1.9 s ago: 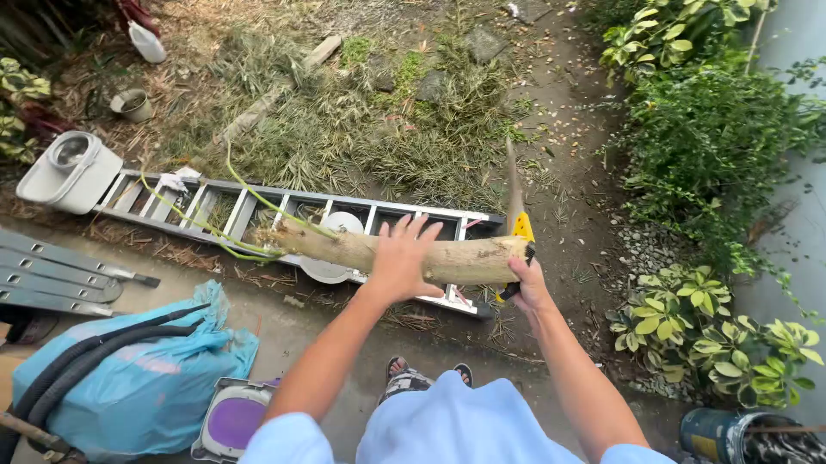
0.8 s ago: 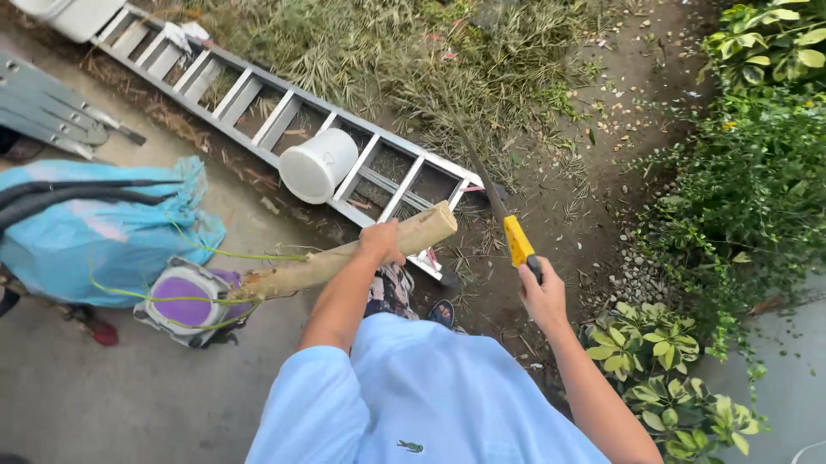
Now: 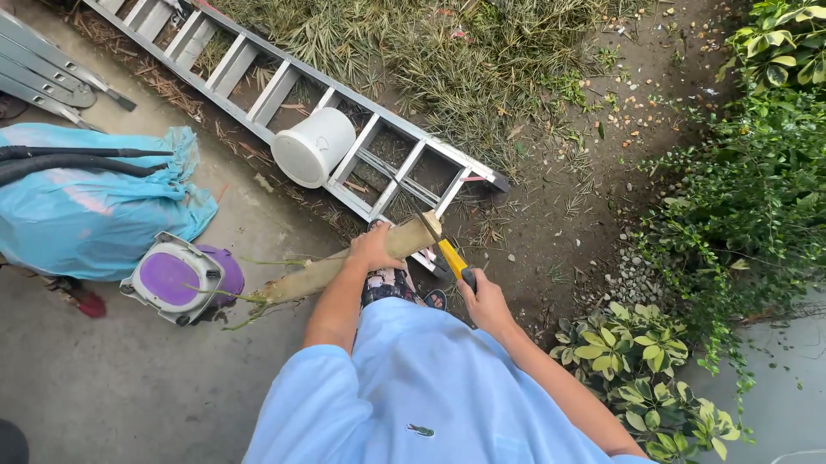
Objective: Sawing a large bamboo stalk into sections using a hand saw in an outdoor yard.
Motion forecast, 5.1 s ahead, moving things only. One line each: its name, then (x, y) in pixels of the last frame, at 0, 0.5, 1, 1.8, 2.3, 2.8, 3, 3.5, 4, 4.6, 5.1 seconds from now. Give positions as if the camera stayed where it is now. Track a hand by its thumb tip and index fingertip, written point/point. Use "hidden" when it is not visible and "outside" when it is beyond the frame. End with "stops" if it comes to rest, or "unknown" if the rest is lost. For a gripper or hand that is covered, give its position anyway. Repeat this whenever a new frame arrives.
yellow-handled hand saw: (443, 242) (443, 240) (448, 250) (447, 246) (437, 235) (439, 235) (443, 239) (442, 241) (435, 230) (442, 229) (467, 261)
right hand: (460, 282)/(467, 279) (461, 278)/(468, 281) (467, 288)/(473, 291) (464, 284)/(470, 285) (453, 271)/(461, 269) (456, 273)/(463, 272) (459, 275)/(466, 272) (461, 276)/(467, 275) (450, 258)/(457, 255) (459, 265)/(466, 264) (487, 298)/(494, 298)

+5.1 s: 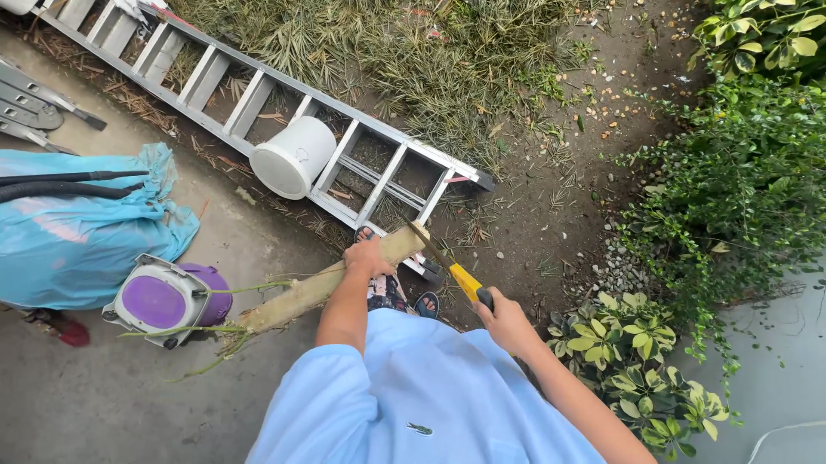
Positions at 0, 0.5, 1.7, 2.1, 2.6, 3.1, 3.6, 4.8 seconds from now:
thick pale stalk with green shoots: (329, 284) (329, 287) (335, 283) (336, 286) (314, 287) (346, 228) (449, 191) outside
yellow-handled hand saw: (452, 266) (424, 241) (436, 236) (442, 233) (533, 217) (578, 197) (645, 116) outside
left hand: (392, 273)/(374, 246) (391, 273)/(371, 246) (398, 271)/(383, 242) (398, 276)/(382, 247) (372, 268)/(352, 240) (403, 226)/(389, 194) (503, 180)/(480, 152) outside
right hand: (474, 302)/(481, 302) (447, 276)/(453, 269) (454, 270)/(459, 263) (463, 268)/(469, 263) (533, 256)/(534, 258) (574, 239)/(575, 241) (651, 158)/(649, 161) outside

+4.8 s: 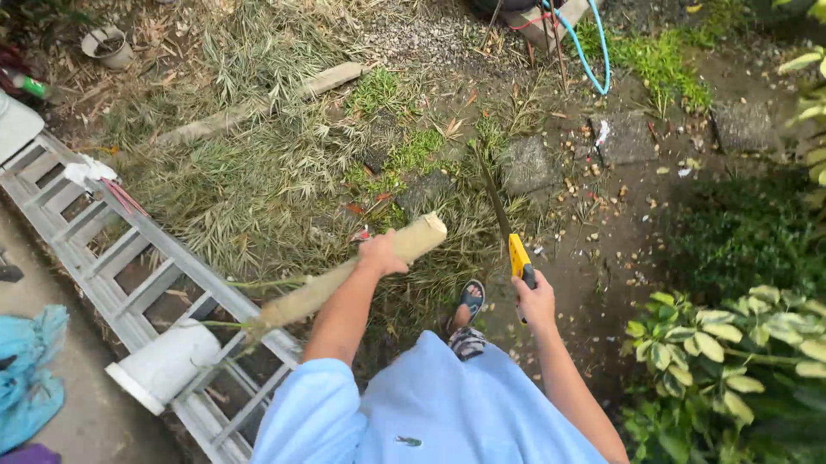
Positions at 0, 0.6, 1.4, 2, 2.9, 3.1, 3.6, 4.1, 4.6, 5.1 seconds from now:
thick pale stalk with green shoots: (351, 275) (370, 138) outside outside outside outside outside outside outside outside
yellow-handled hand saw: (510, 232) (505, 67) outside outside outside outside outside outside outside outside
left hand: (406, 275)/(390, 243) (418, 125)/(398, 102) outside outside outside outside outside outside outside outside
right hand: (513, 277)/(517, 276) (519, 102)/(520, 105) outside outside outside outside outside outside outside outside

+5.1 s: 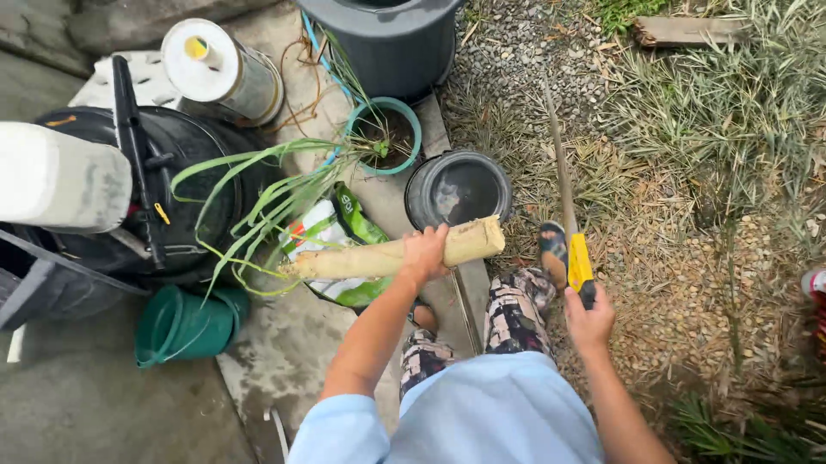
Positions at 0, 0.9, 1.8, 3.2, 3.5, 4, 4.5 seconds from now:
thick pale stalk with green shoots: (394, 258) (473, 324) (456, 224) (452, 208) (448, 207) (449, 210) (452, 215)
yellow-handled hand saw: (570, 226) (611, 394) (556, 304) (539, 294) (541, 297) (545, 300) (549, 279)
left hand: (444, 273)/(441, 229) (510, 366)/(528, 332) (492, 256)/(506, 224) (510, 248)/(517, 212) (501, 240)/(514, 210) (506, 249)/(516, 214) (506, 255)/(517, 216)
right hand: (568, 288)/(573, 287) (582, 444)/(583, 446) (535, 346)/(536, 346) (524, 334)/(530, 333) (530, 337)/(534, 338) (533, 342)/(539, 340) (538, 315)/(545, 313)

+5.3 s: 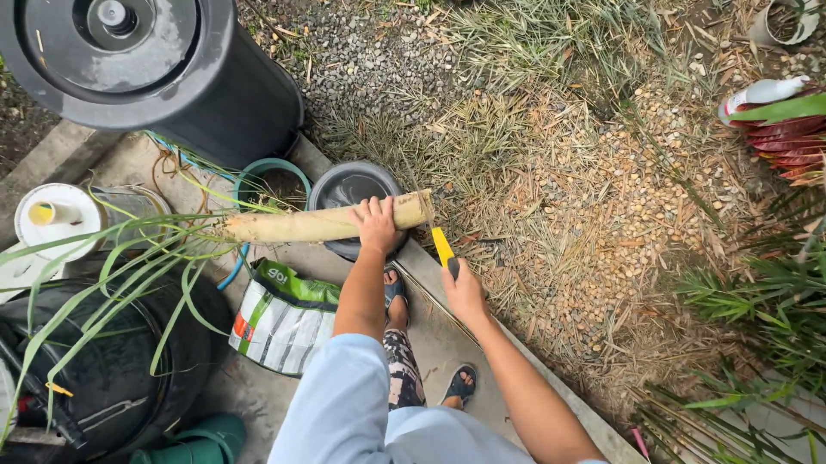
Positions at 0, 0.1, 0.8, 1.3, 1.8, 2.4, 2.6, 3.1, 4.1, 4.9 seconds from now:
yellow-handled hand saw: (435, 228) (428, 215) (438, 243) (433, 224) (432, 220) (448, 269) (429, 262) (444, 254) (440, 227) (447, 265)
right hand: (443, 267)/(451, 265) (436, 253)/(444, 251) (449, 283)/(458, 282) (441, 265)/(449, 262) (444, 255)/(450, 253) (459, 307)/(468, 304) (444, 304)/(452, 299) (464, 301)/(461, 300) (457, 266)/(461, 272) (464, 308)/(469, 304)

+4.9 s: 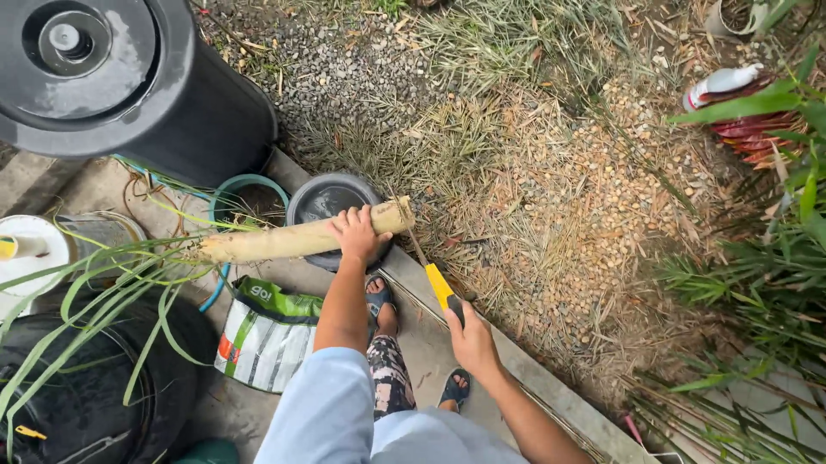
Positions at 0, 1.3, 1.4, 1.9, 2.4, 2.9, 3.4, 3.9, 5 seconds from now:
yellow-handled hand saw: (429, 266) (406, 202) (405, 216) (402, 204) (431, 260) (406, 202) (430, 256) (409, 207) (436, 276)
right hand: (448, 308)/(453, 304) (416, 238)/(425, 238) (413, 239)/(420, 239) (411, 236)/(419, 236) (450, 307)/(455, 296) (414, 227)/(421, 229) (451, 300)/(456, 288) (415, 234)/(424, 231) (452, 328)/(455, 328)

